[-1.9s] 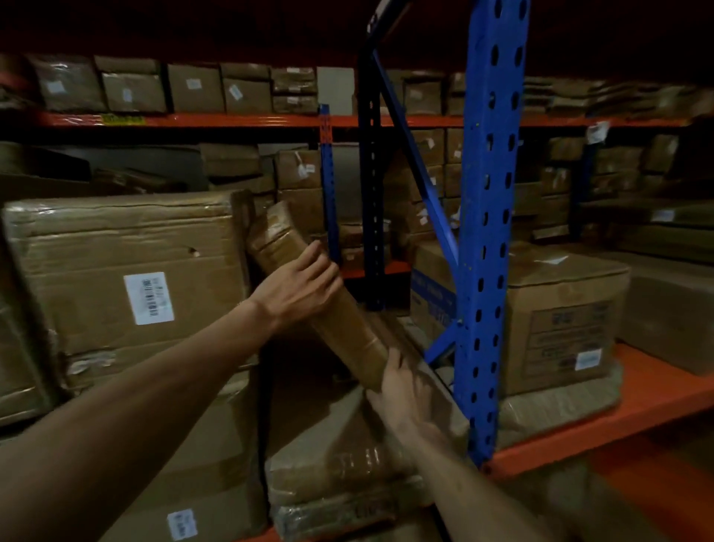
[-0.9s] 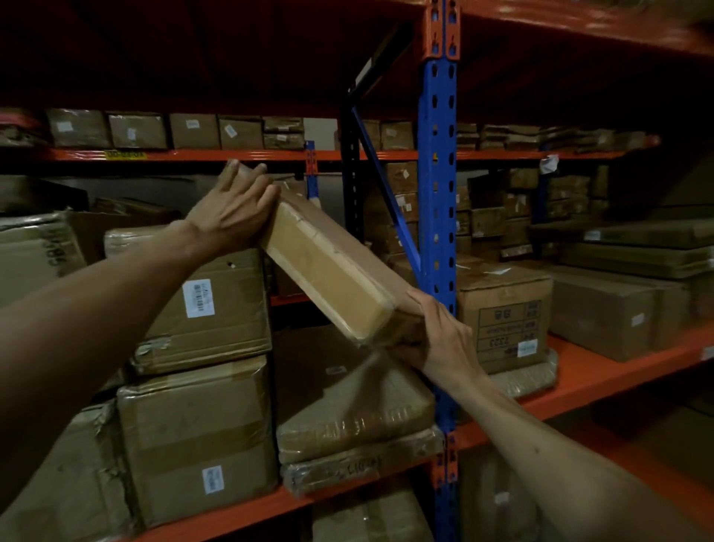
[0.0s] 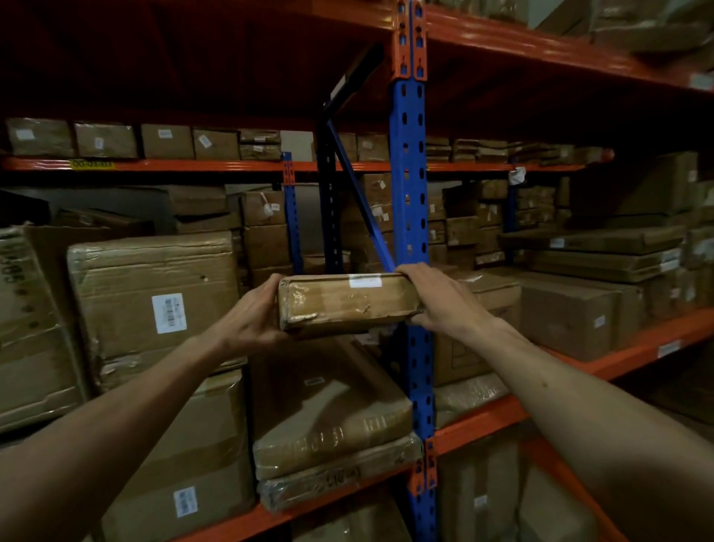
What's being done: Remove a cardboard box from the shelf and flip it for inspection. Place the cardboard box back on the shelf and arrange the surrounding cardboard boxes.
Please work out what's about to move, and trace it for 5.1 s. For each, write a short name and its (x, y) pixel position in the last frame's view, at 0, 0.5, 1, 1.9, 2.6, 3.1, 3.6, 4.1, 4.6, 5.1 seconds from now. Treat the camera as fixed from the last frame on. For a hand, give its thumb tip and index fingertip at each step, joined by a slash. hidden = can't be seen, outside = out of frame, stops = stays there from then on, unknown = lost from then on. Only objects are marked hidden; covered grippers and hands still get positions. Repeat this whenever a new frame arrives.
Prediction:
flat cardboard box marked 1688: (349, 302) (300, 272) (323, 274) (317, 306) (339, 366) (316, 387) (303, 383) (309, 391) stops
square creased cardboard box with barcode label: (160, 304) (160, 304) (160, 304) (160, 304) (160, 304) (160, 304) (160, 304) (180, 308) (192, 304) (217, 276)
left hand: (304, 333)/(298, 287) (257, 214)/(233, 209) (260, 178)/(225, 191) (303, 244)/(291, 253) (363, 369)/(375, 354) (277, 440)/(291, 389) (264, 427)/(270, 406) (150, 274)/(134, 259) (162, 249)/(126, 238) (180, 290)/(131, 263)
right hand: (406, 320)/(394, 267) (359, 307)/(393, 266) (379, 282)/(370, 301) (353, 297)/(365, 294) unknown

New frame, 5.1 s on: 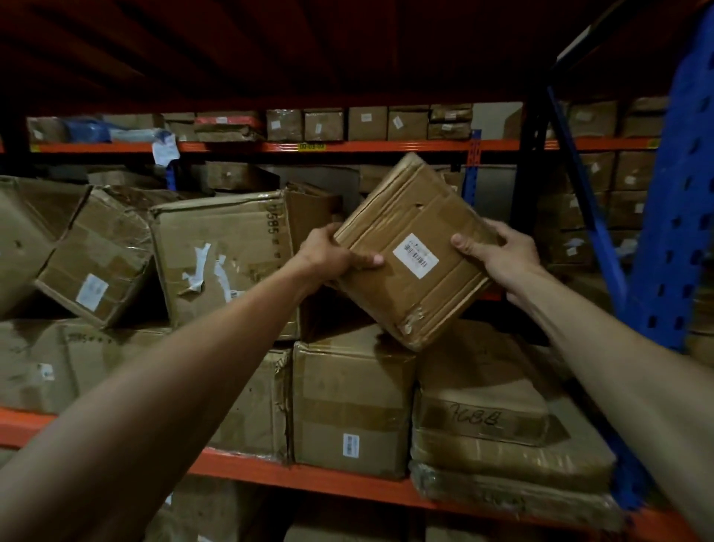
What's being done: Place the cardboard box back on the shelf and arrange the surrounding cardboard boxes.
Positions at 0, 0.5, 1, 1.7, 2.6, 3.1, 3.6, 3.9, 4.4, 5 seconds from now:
square creased cardboard box with barcode label: (413, 253) (375, 286) (369, 284) (379, 285) stops
large cardboard box marked 3585 with torn labels: (226, 263) (226, 263) (226, 263) (236, 269) (231, 272) (205, 279) (210, 276) (211, 278) (215, 277) (183, 223)
narrow brown taped cardboard box: (98, 257) (98, 257) (98, 257) (98, 257) (98, 257) (98, 257) (84, 265) (79, 262) stops
left hand: (383, 260)/(344, 229) (342, 314)/(305, 259) (335, 296)/(327, 217) (199, 268)/(158, 191) (183, 261)/(174, 215) (129, 269)/(154, 196) (108, 253)/(111, 200) (139, 221)/(143, 177) (162, 230)/(195, 203) (87, 194)/(127, 221)
right hand: (448, 232)/(473, 218) (393, 252)/(433, 205) (391, 313)/(409, 285) (302, 209)/(333, 164) (241, 235)/(264, 198) (208, 240)/(234, 202) (208, 241)/(230, 204) (205, 249)/(269, 217) (259, 306)/(264, 323) (193, 178)/(232, 181)

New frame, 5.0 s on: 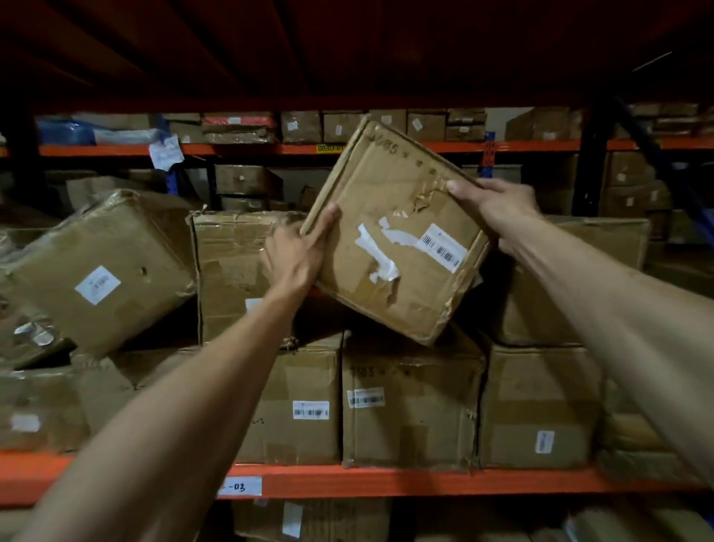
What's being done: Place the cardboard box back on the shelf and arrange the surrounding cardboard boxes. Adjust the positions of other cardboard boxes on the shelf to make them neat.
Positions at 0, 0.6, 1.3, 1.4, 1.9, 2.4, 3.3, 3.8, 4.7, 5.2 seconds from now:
large cardboard box marked 3585 with torn labels: (399, 229) (403, 287) (429, 285) (431, 284) (438, 283) stops
narrow brown taped cardboard box: (240, 277) (240, 277) (240, 277) (240, 277) (249, 278) (245, 288) (224, 269) (182, 281) (207, 330) (252, 309)
left hand: (331, 201)/(320, 230) (383, 307)/(334, 281) (389, 317)/(349, 285) (359, 285)/(335, 270) (244, 228)/(221, 207) (234, 223)/(231, 232) (148, 220)/(168, 229) (111, 232)/(131, 237) (190, 363)/(131, 294) (233, 342)/(208, 275)
right hand: (444, 181)/(462, 184) (436, 269)/(461, 222) (416, 313)/(429, 265) (390, 303)/(394, 258) (253, 334)/(306, 316) (270, 343)/(289, 333) (253, 285)/(301, 304) (204, 311)/(253, 321) (247, 330)/(252, 275) (268, 320)/(286, 267)

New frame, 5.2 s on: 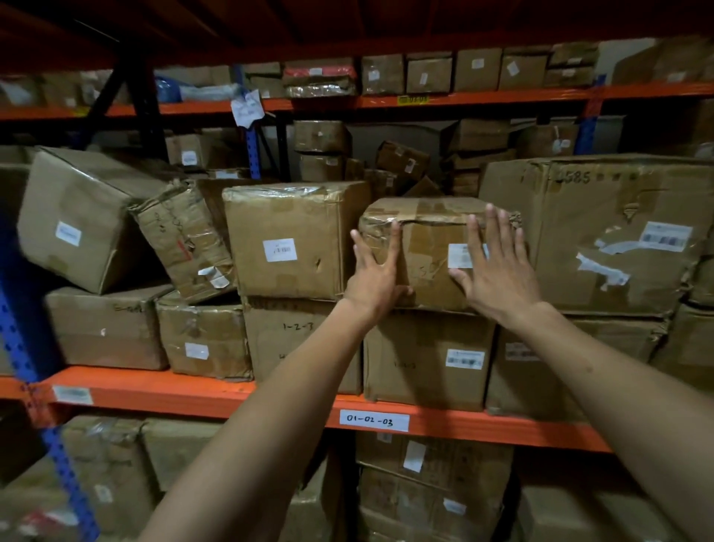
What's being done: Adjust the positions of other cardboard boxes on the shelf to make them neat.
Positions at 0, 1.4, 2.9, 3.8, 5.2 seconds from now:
narrow brown taped cardboard box: (435, 257) (472, 262) stops
tan cardboard box with taped top and white label: (290, 242) (294, 243) (269, 264) (271, 263) (308, 240)
left hand: (410, 289)/(392, 222) (263, 183)/(260, 187) (232, 209)/(260, 186) (235, 208)/(260, 187) (178, 195)/(158, 168)
right hand: (452, 268)/(476, 214) (343, 267)/(332, 292) (289, 279)/(307, 303) (287, 281)/(326, 310) (237, 289)/(236, 272)

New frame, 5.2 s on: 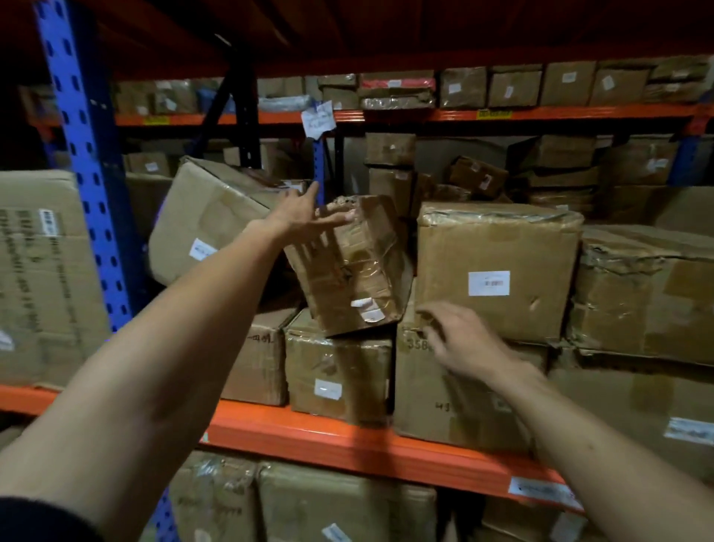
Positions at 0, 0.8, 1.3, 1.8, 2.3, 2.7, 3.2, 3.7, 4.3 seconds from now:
small crumpled cardboard box with red marking: (348, 266) (345, 260) (337, 290) (341, 291) (353, 295) stops
smooth pale cardboard box with barcode sticker: (210, 226) (210, 226) (210, 226) (210, 226) (216, 238) (223, 241) (235, 258) (241, 255) (228, 255)
left hand: (352, 217)/(313, 184) (350, 206)/(327, 203) (299, 263)/(299, 261) (305, 268)/(299, 274) (195, 175)/(163, 174) (185, 188)/(194, 218) (184, 219)/(206, 245) (200, 214)/(212, 234) (189, 247)/(198, 252)
right hand: (428, 333)/(417, 309) (385, 258)/(366, 267) (375, 248)/(371, 246) (367, 253)/(379, 256) (246, 210)/(296, 222) (256, 184)/(274, 201) (233, 184)/(266, 189) (237, 199)/(270, 189) (230, 227)/(263, 194)

